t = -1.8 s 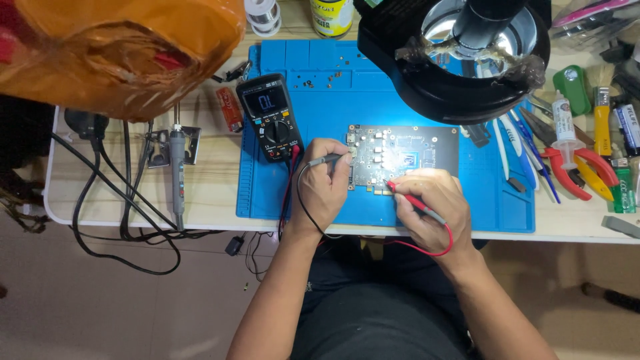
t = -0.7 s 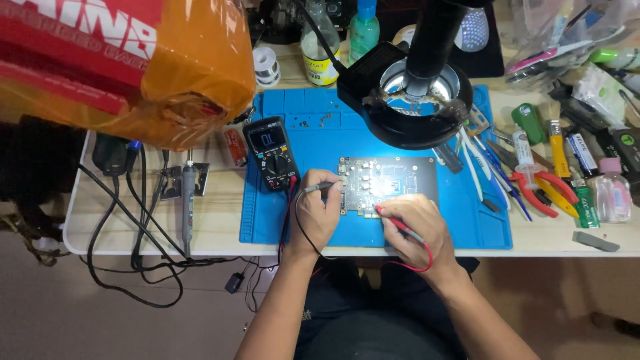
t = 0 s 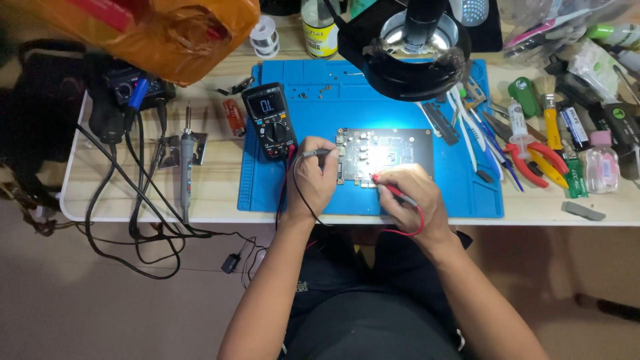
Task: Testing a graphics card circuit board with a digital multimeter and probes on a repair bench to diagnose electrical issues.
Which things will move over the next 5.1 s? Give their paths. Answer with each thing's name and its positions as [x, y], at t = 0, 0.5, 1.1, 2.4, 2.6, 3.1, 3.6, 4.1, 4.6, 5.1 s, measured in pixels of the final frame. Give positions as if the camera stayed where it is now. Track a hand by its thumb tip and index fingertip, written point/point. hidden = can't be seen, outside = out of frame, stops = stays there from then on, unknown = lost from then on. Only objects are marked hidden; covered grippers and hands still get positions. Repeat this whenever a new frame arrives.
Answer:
red multimeter probe: [396, 191] [395, 190] [393, 191] [394, 191] [393, 191] [393, 191] [394, 190] [403, 193] [392, 214] [262, 175]
black multimeter probe: [317, 152] [317, 152] [317, 155] [318, 154] [317, 153] [318, 154] [317, 155] [313, 174] [365, 232] [242, 198]
left hand: [335, 151]/[329, 149] [334, 152]/[329, 149] [334, 153]/[329, 148] [334, 151]/[329, 148] [334, 151]/[329, 148] [334, 152]/[329, 148] [334, 153]/[329, 149] [329, 159]/[329, 151] [370, 207]/[378, 195] [242, 172]/[250, 160]
right hand: [379, 184]/[376, 183] [378, 184]/[373, 183] [377, 183]/[372, 181] [377, 182]/[372, 181] [377, 181]/[372, 182] [377, 181]/[372, 181] [377, 182]/[372, 181] [380, 185]/[384, 180] [377, 211]/[372, 204] [379, 193]/[371, 190]

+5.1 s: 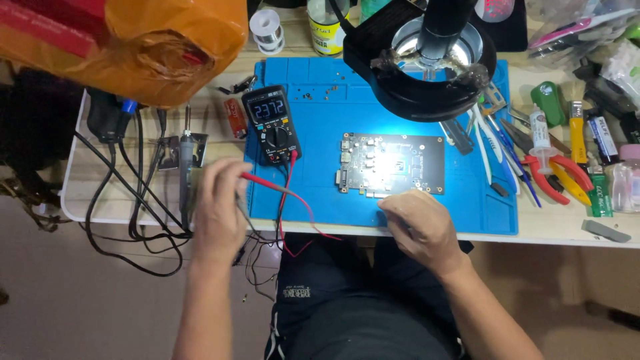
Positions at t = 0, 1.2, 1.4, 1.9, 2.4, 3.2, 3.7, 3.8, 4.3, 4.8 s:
black digital multimeter: [271, 124] [271, 124] [271, 124] [271, 124] [255, 124] [252, 135] stops
red multimeter probe: [262, 182] [222, 167] stops
black multimeter probe: [241, 206] [215, 176] stops
left hand: [241, 180]/[250, 166] [261, 197]/[227, 173] [277, 195]/[238, 167] [311, 132]/[221, 97] [293, 129]/[224, 106] [239, 143]/[257, 134] [250, 145]/[253, 136] [254, 143]/[250, 136] [251, 142]/[244, 132] [299, 173]/[292, 161]
right hand: [384, 206]/[376, 203] [410, 194]/[402, 195] [406, 194]/[399, 196] [403, 195]/[393, 196] [395, 195]/[388, 197] [389, 198]/[383, 200] [390, 196]/[382, 200] [389, 197]/[381, 200] [399, 199]/[390, 201] [538, 189]/[536, 182]

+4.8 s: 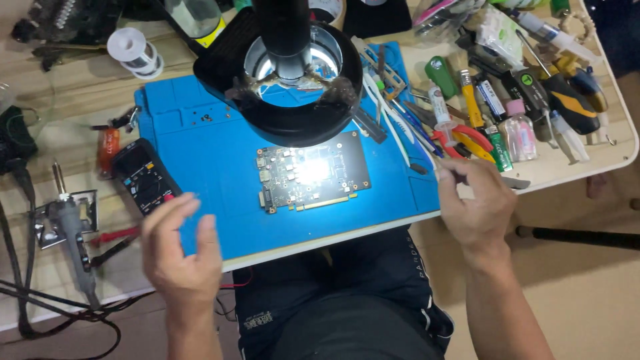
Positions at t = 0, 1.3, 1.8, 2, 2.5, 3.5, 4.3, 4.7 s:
metal tweezers: hidden [430, 17] hidden hidden hidden hidden [239, 77] [224, 67]
left hand: [206, 214]/[193, 203] [256, 208]/[254, 199] [257, 203]/[253, 194] [258, 204]/[252, 195] [258, 203]/[254, 193] [257, 205]/[255, 195] [251, 205]/[250, 197] [248, 205]/[248, 199]
right hand: [446, 166]/[443, 160] outside [352, 125]/[368, 128] [359, 123]/[373, 134] [337, 91]/[352, 109] [283, 108]/[294, 100] [223, 95]/[222, 92] [199, 85]/[243, 102]

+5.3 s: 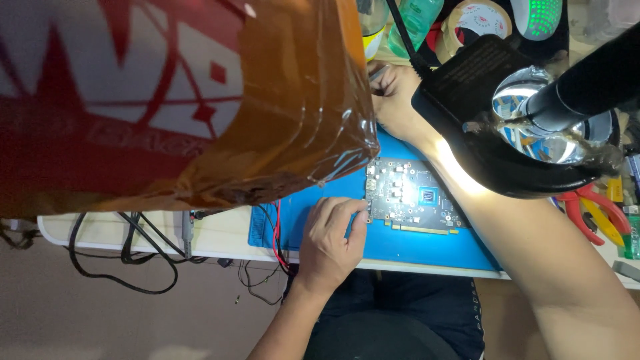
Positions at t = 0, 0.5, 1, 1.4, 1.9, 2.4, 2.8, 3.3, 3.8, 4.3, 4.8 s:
graphics card circuit board: [414, 195] [414, 195] [414, 195] [414, 195] [414, 195] [414, 195] [414, 195] [414, 195] [420, 193] [419, 183] [427, 180]
metal tweezers: [376, 73] [369, 80] [479, 190] [454, 224] [458, 224] [451, 223] [453, 224] [454, 223] [451, 220] [446, 197] [458, 196]
left hand: [363, 211]/[365, 205] [362, 211]/[365, 205] [366, 211]/[367, 203] [367, 211]/[368, 202] [369, 209]/[369, 201] [383, 223]/[371, 202] [383, 222]/[376, 200] [393, 224]/[390, 192] [385, 227]/[381, 197] [383, 211]/[379, 185] [388, 207]/[387, 177]
right hand: [348, 87]/[375, 108] [347, 91]/[342, 101] [448, 188]/[458, 209] [435, 220]/[442, 216] [434, 220]/[440, 216] [437, 225]/[435, 217] [434, 222]/[437, 218] [434, 220]/[438, 216] [435, 218]/[438, 215] [438, 201]/[441, 204] [445, 198]/[448, 208]

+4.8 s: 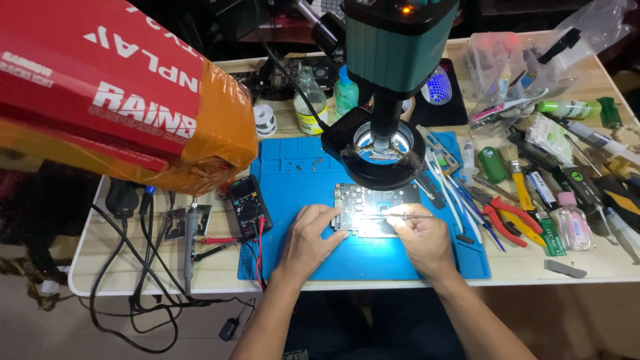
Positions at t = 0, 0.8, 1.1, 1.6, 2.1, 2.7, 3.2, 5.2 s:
graphics card circuit board: [377, 210] [384, 209] [384, 209] [385, 207] [383, 207] [384, 205] [381, 207] [380, 224]
metal tweezers: [398, 217] [414, 219] [416, 211] [415, 210] [409, 214] [410, 214] [412, 216] [404, 227]
left hand: [347, 233]/[342, 209] [352, 228]/[348, 208] [353, 230]/[349, 205] [348, 225]/[346, 203] [349, 226]/[346, 205] [335, 221]/[332, 205] [349, 228]/[348, 204] [379, 109]/[375, 99]
right hand: [389, 220]/[393, 228] [403, 220]/[401, 215] [409, 214]/[403, 207] [405, 214]/[402, 206] [399, 218]/[400, 212] [398, 217]/[400, 212] [402, 217]/[402, 211] [394, 232]/[392, 228]

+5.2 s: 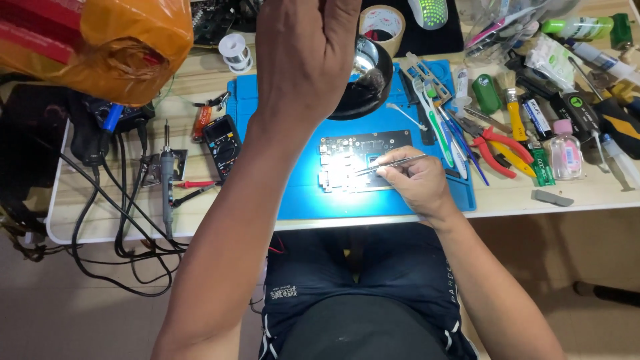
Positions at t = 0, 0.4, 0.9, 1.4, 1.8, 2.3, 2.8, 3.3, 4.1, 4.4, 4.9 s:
metal tweezers: [391, 164] [392, 164] [393, 165] [391, 164] [390, 164] [391, 164] [392, 165] [394, 164] [397, 161] [399, 155] [398, 151]
left hand: outside outside outside/[339, 12] [375, 40]/outside [369, 38]/[342, 10] [370, 38]/[345, 8] [306, 176]/[300, 155] [332, 188]/[329, 170] [326, 176]/[325, 156] stops
right hand: [380, 169]/[378, 165] [380, 170]/[378, 167] [379, 171]/[378, 168] [378, 170]/[377, 170] [380, 170]/[378, 168] [380, 170]/[378, 168] [376, 171]/[376, 165] [380, 169]/[380, 162] [384, 165]/[382, 158] [388, 158]/[385, 149] [384, 153]/[380, 145]

